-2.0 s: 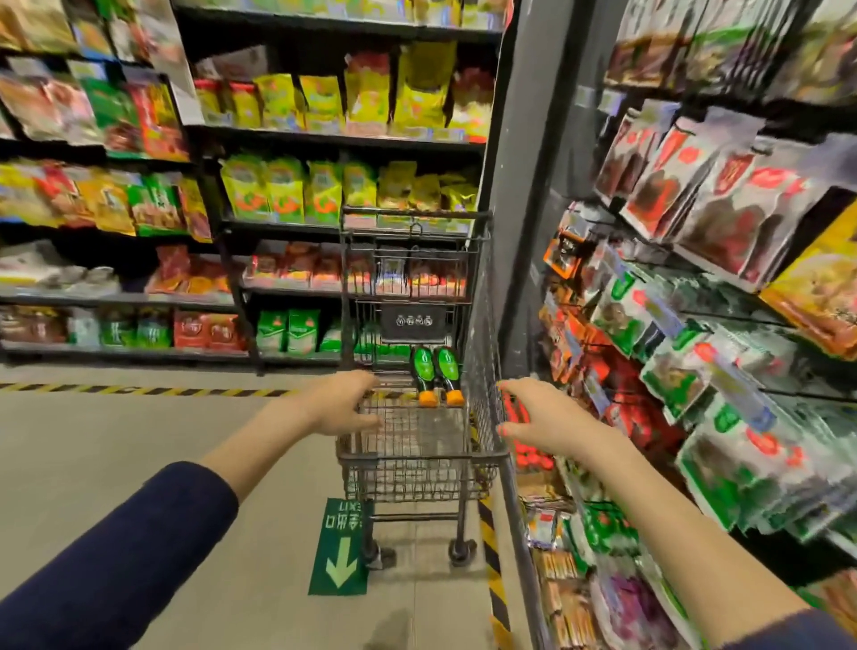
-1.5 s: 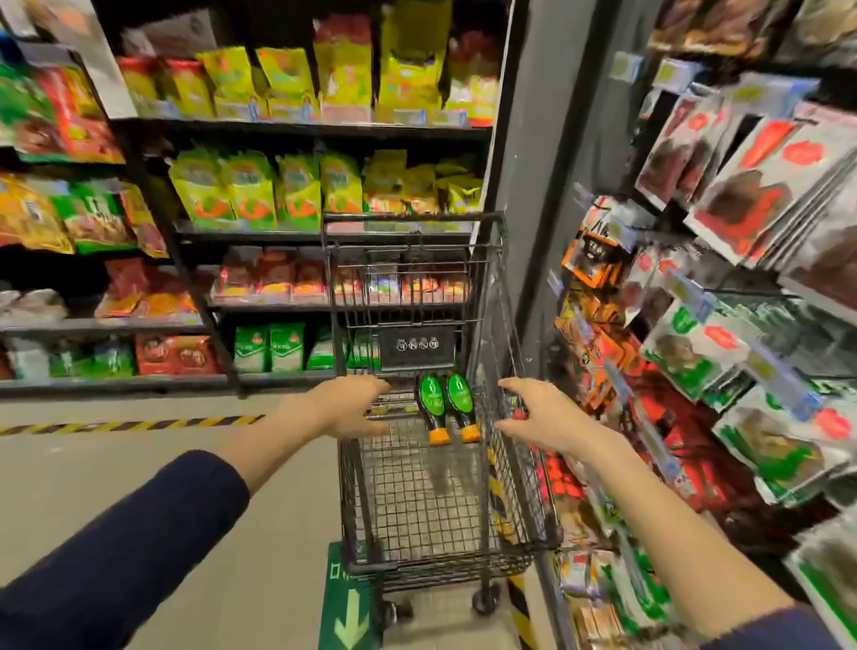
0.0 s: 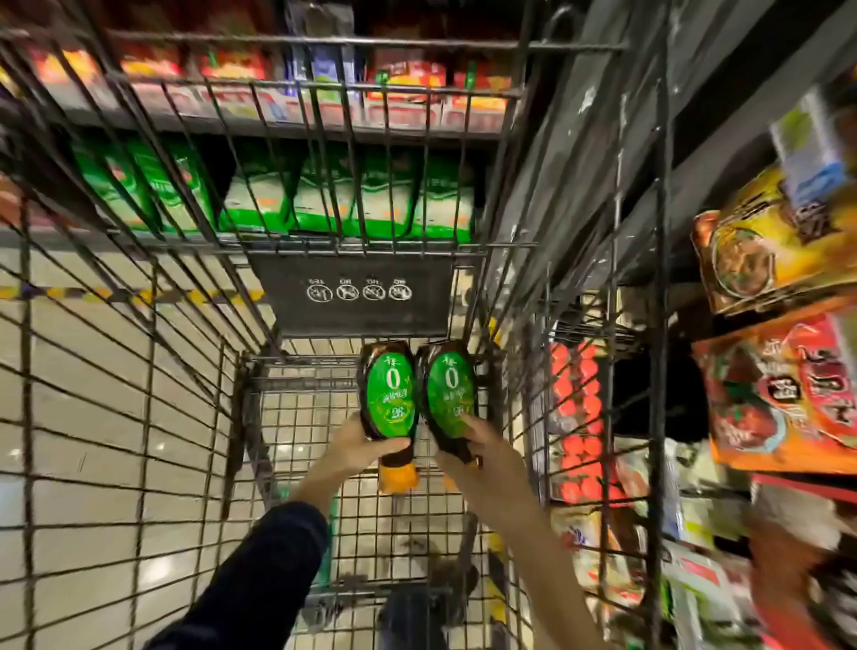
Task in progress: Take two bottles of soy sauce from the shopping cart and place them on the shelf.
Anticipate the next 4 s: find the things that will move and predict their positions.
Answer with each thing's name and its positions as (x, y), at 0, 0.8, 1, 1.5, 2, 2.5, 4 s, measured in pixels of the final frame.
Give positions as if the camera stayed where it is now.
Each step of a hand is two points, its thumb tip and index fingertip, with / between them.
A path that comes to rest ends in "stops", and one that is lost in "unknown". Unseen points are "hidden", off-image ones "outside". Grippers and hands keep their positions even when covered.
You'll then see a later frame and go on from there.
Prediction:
dark sauce bottle with green label and orange cap: (391, 409) (377, 421) (385, 421) (365, 414) (308, 392) hidden hidden
dark sauce bottle with green label and orange cap: (450, 402) (447, 406) (448, 406) (431, 412) (415, 404) hidden hidden
left hand: (410, 446)/(396, 420) (388, 457)/(373, 433) (392, 456)/(377, 432) (369, 458)/(359, 436) (298, 459)/(286, 422) unknown
right hand: (435, 452)/(453, 411) (428, 456)/(452, 437) (426, 452)/(453, 430) (415, 435)/(417, 433) (393, 447)/(413, 415) unknown

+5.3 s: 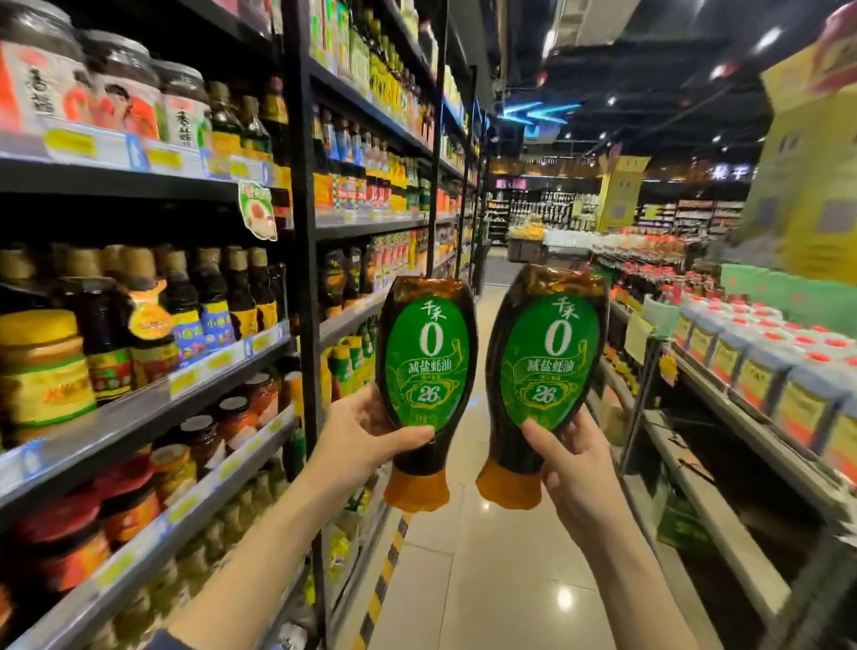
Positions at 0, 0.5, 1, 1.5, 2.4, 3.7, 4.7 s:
dark sauce bottle with green label and orange cap: (426, 382) (442, 328) (416, 298) (391, 290) (330, 296) (323, 296) (339, 273)
dark sauce bottle with green label and orange cap: (544, 375) (511, 318) (467, 292) (428, 279) (343, 263) (307, 294) (346, 279)
left hand: (434, 429)/(422, 389) (448, 356)/(442, 332) (421, 320)/(414, 301) (401, 309)/(391, 294) (343, 315)/(333, 300) (337, 314)/(324, 300) (337, 301)/(327, 284)
right hand: (521, 432)/(527, 389) (502, 337)/(497, 326) (465, 303)/(457, 301) (436, 288)/(421, 286) (350, 283)/(347, 270) (323, 305)/(310, 297) (356, 265)/(341, 247)

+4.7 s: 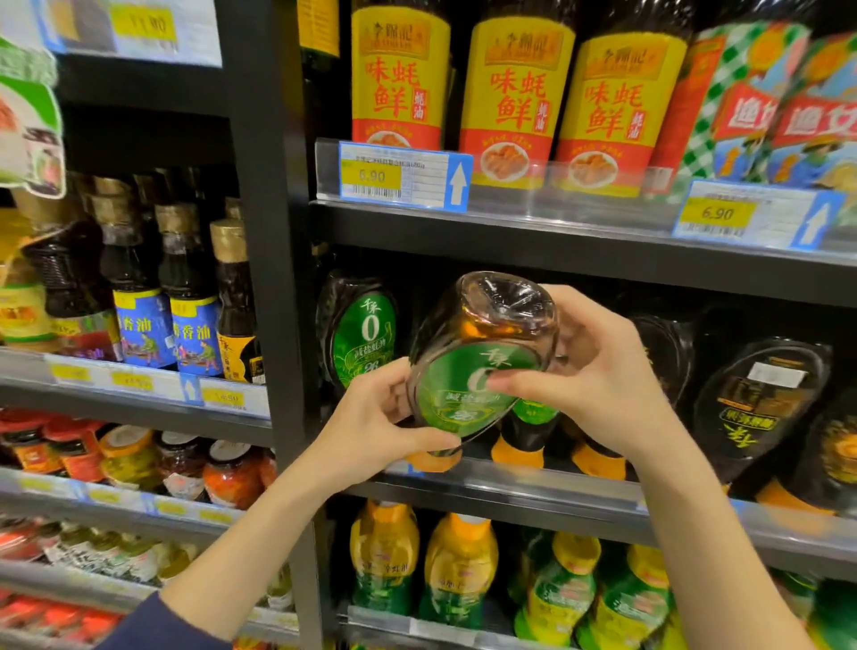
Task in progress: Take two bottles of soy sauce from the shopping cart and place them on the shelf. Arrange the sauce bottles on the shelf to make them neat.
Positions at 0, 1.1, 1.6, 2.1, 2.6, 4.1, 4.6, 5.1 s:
dark sauce bottle with green label and orange cap: (475, 373) (444, 373) stops
dark sauce bottle with green label and orange cap: (533, 415) (533, 415) (533, 415) (543, 379) stops
left hand: (455, 439)/(454, 382) (444, 423)/(421, 374) (446, 415)/(420, 366) (456, 417)/(388, 345) (471, 407)/(392, 335) (443, 457)/(402, 372) (224, 562)/(252, 472) outside
right hand: (483, 381)/(490, 297) (444, 354)/(466, 270) (447, 329)/(470, 267) (511, 397)/(591, 347) (506, 423)/(598, 350) (513, 479)/(568, 416) (367, 597)/(405, 505) outside

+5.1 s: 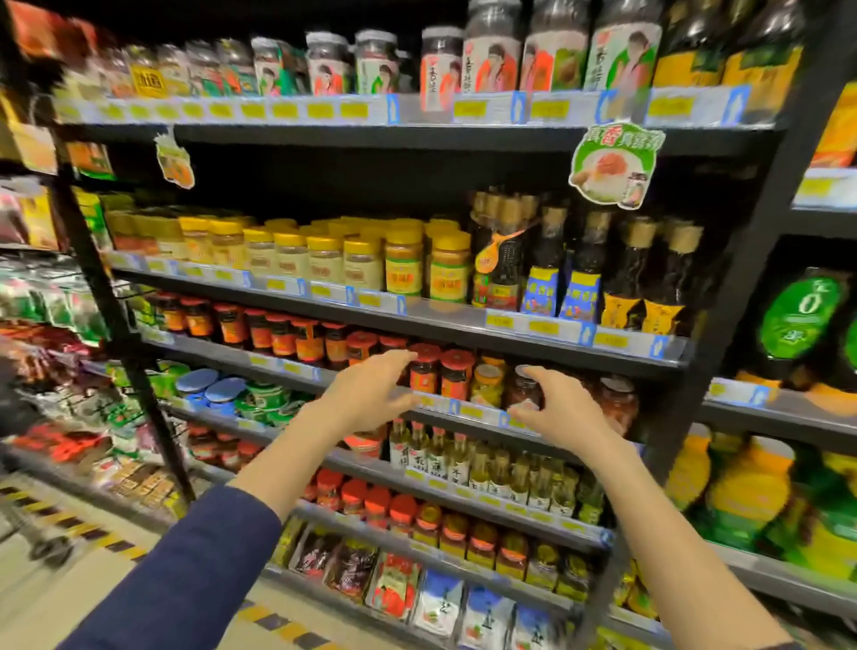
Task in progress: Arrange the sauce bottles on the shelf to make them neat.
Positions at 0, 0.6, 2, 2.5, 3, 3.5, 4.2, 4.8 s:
left hand: (426, 393)/(421, 346) (390, 328)/(384, 290) (403, 304)/(415, 275) (383, 300)/(393, 271) (287, 298)/(312, 276) (295, 297)/(312, 264) (290, 287)/(303, 260) (235, 277)/(245, 263)
right hand: (511, 405)/(524, 362) (414, 332)/(433, 294) (397, 314)/(424, 277) (390, 309)/(417, 272) (313, 301)/(344, 272) (320, 295)/(359, 265) (305, 292)/(335, 267) (253, 281)/(282, 256)

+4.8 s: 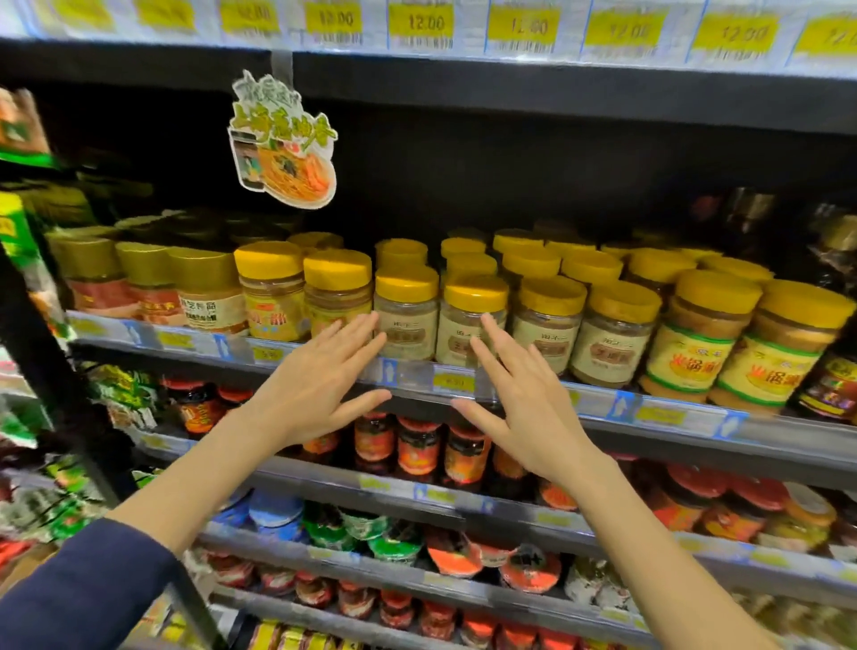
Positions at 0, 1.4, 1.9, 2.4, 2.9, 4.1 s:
left hand: (396, 384)/(377, 337) (253, 376)/(254, 319) (267, 369)/(270, 303) (229, 362)/(226, 308) (130, 342)/(134, 296) (132, 351)/(148, 299)
right hand: (452, 399)/(468, 330) (304, 387)/(326, 332) (311, 369)/(346, 321) (258, 378)/(280, 327) (170, 354)/(197, 305) (181, 357)/(209, 300)

